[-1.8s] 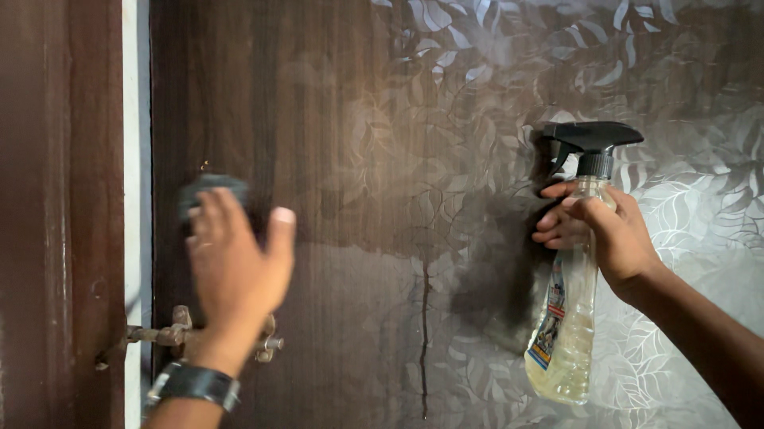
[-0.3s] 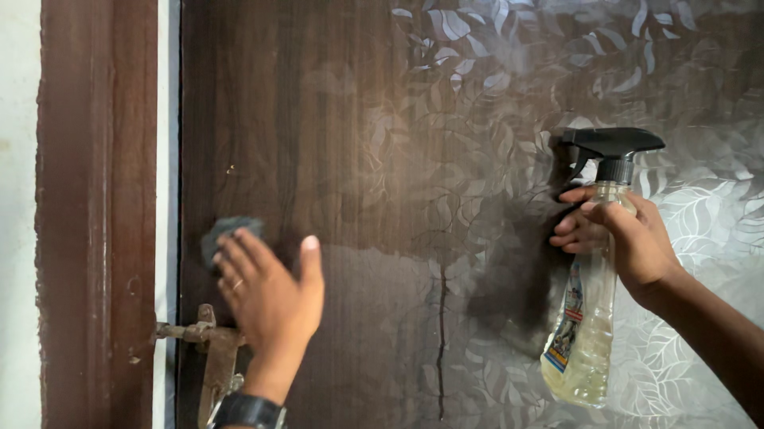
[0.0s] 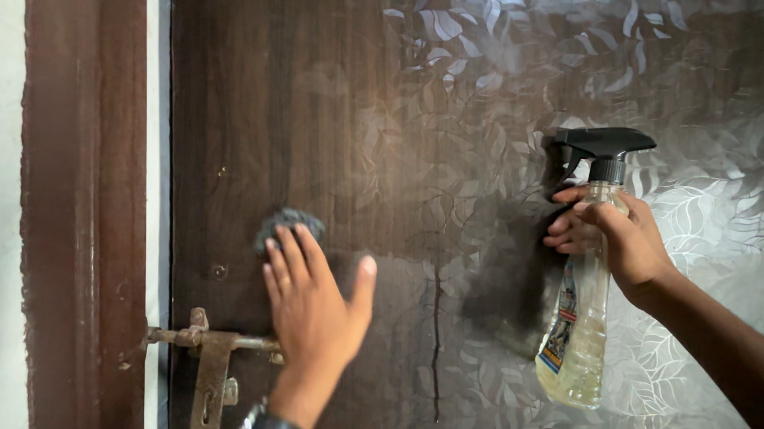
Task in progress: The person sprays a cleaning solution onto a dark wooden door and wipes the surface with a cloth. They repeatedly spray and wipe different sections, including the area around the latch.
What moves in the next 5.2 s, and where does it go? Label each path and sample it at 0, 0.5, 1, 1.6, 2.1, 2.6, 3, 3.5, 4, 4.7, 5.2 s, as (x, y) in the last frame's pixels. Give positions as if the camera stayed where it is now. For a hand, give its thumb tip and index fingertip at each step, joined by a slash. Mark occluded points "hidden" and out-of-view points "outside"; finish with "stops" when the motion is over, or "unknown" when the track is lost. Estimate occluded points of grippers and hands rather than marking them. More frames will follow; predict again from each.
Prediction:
clear spray bottle with black trigger: (589, 269) (588, 270) (590, 270) (588, 272) (586, 270) (586, 272) (583, 274) (583, 276) (512, 338) (348, 373) (268, 350)
small dark grey cloth: (289, 232) (292, 240) (303, 242) (317, 269) (359, 269) (359, 257) (370, 174) (377, 210) (374, 254) (367, 273) (365, 270)
left hand: (364, 264)/(294, 231) (368, 260)/(295, 235) (381, 263)/(307, 241) (399, 288)/(322, 258) (437, 305)/(366, 261) (438, 303)/(367, 254) (449, 225)/(379, 175) (451, 263)/(388, 209) (405, 285)/(388, 290) (364, 310)/(371, 286) (272, 291)/(275, 303)
right hand: (588, 208)/(562, 198) (591, 204)/(562, 197) (590, 208)/(563, 199) (591, 208)/(562, 197) (589, 208)/(562, 199) (590, 207)/(562, 198) (586, 209)/(559, 201) (585, 213)/(557, 202) (498, 296)/(483, 275) (325, 405)/(349, 309) (352, 338)/(361, 279)

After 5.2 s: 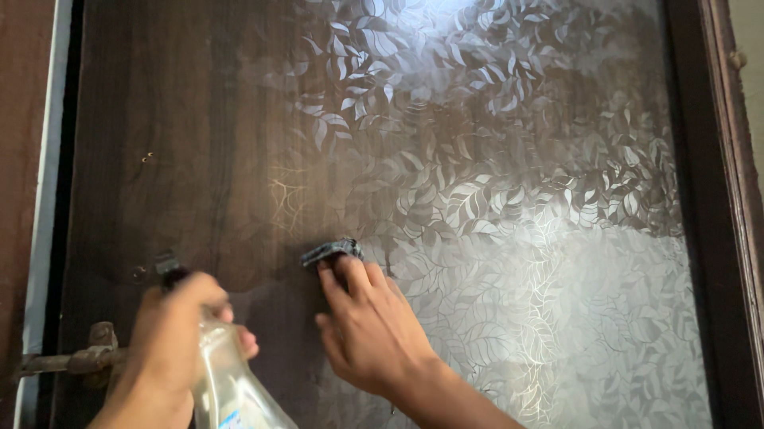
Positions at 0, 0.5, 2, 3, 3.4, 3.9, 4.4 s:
clear spray bottle with black trigger: (217, 360) (242, 362) (284, 323) (290, 321) (293, 325) (294, 331) (296, 333)
small dark grey cloth: (333, 254) (361, 246) (387, 233) (431, 248) (442, 249) (437, 253) (443, 236)
left hand: (221, 291)/(221, 308) (269, 269)/(267, 275) (298, 265)/(306, 254) stops
right hand: (325, 323)/(329, 265) (328, 324)/(351, 259) (367, 316)/(379, 253) (379, 312)/(423, 246) (390, 314)/(433, 249) (395, 322)/(424, 251) (417, 311)/(442, 250)

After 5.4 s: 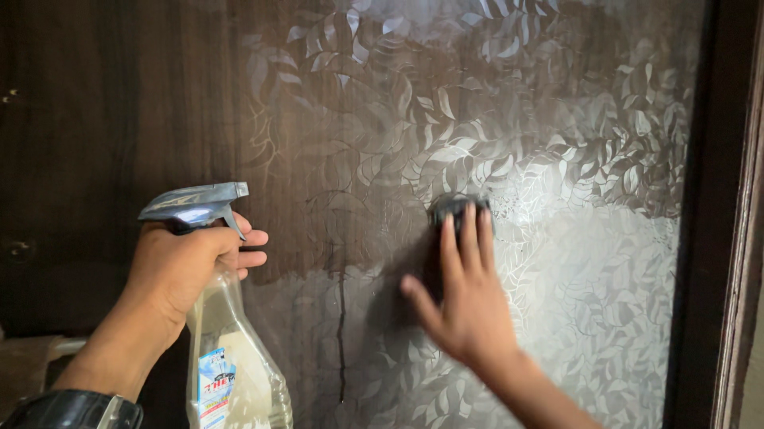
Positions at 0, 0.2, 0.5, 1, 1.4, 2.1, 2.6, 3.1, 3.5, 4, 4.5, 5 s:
small dark grey cloth: (461, 212) (434, 227) (449, 226) (418, 214) (382, 223) (374, 233) (406, 229) (445, 196) (448, 196) (470, 171) (508, 163) (519, 211)
right hand: (398, 281)/(449, 215) (388, 295)/(433, 224) (388, 289)/(445, 222) (374, 292)/(421, 221) (342, 312)/(385, 237) (318, 315)/(368, 241) (360, 302)/(404, 234) (394, 270)/(444, 210) (393, 275)/(449, 211) (415, 241)/(467, 184) (437, 209)/(495, 160) (448, 248)/(514, 204)

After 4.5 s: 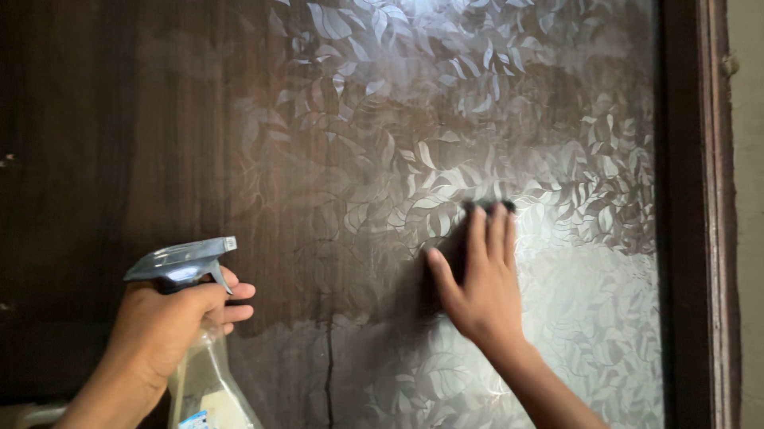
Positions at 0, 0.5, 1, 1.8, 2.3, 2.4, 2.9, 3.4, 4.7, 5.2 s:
clear spray bottle with black trigger: (201, 369) (201, 375) (199, 373) (192, 376) (190, 375) (192, 380) (197, 374) (197, 375) (328, 409) (327, 409)
small dark grey cloth: (489, 212) (504, 256) (488, 270) (501, 277) (509, 265) (527, 249) (559, 259) (549, 270) (596, 269) (598, 267)
left hand: (221, 287)/(235, 284) (222, 295)/(230, 283) (217, 296)/(233, 283) (213, 303)/(221, 282) (206, 300)/(219, 286) (213, 303)/(222, 287) (214, 300)/(225, 286) (212, 294)/(225, 285) (343, 342)/(349, 338) (344, 338)/(348, 337)
right hand: (423, 257)/(477, 208) (436, 294)/(498, 249) (435, 321)/(487, 266) (446, 328)/(500, 271) (472, 330)/(512, 272) (480, 318)/(523, 262) (496, 297)/(548, 257) (499, 306)/(547, 261) (541, 298)/(589, 265) (556, 286)/(593, 258)

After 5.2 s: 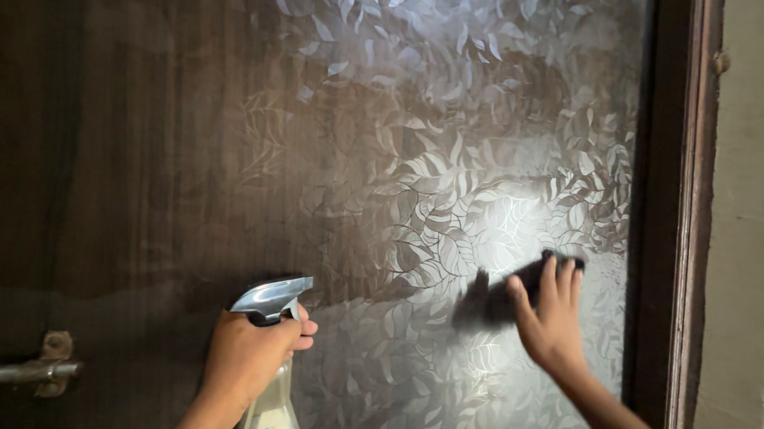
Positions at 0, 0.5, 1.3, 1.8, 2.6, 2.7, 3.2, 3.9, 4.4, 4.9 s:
clear spray bottle with black trigger: (271, 385) (271, 383) (259, 369) (260, 384) (271, 390) (271, 389) (261, 391) (268, 390) stops
small dark grey cloth: (563, 263) (586, 241) (596, 261) (614, 251) (610, 281) (614, 266) (622, 283) (588, 305) (600, 293) (601, 301)
left hand: (295, 317)/(301, 317) (294, 320)/(301, 320) (279, 319)/(281, 315) (281, 321)/(285, 317) (288, 318)/(297, 315) (286, 321)/(294, 315) (279, 322)/(284, 318) (287, 322)/(296, 319) stops
right hand: (519, 280)/(561, 254) (538, 268)/(579, 245) (557, 281)/(595, 256) (573, 276)/(611, 248) (563, 301)/(609, 277) (572, 297)/(606, 268) (581, 318)/(617, 289) (548, 334)/(588, 301) stops

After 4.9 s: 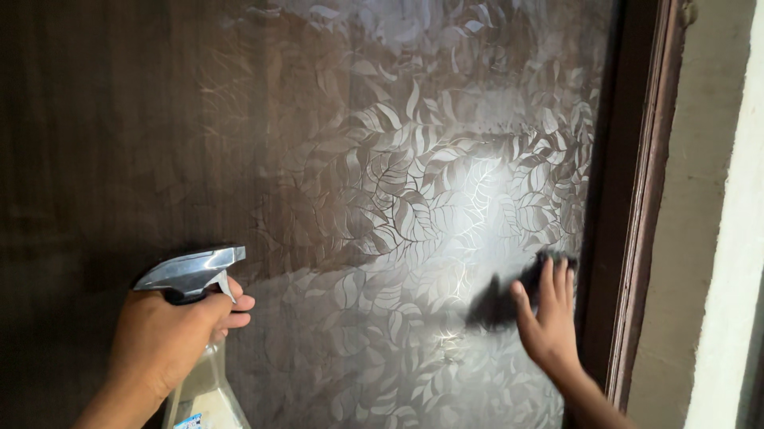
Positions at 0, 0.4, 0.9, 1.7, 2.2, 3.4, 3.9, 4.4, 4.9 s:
small dark grey cloth: (556, 262) (547, 270) (538, 282) (529, 267) (519, 279) (511, 286) (483, 298) (469, 288) (474, 263)
right hand: (508, 291)/(547, 264) (534, 302)/(537, 269) (538, 288)/(539, 271) (526, 280)/(529, 263) (524, 281)/(531, 265) (509, 285)/(516, 275) (487, 287)/(492, 275) (475, 294)/(480, 282) (475, 274)/(482, 262)

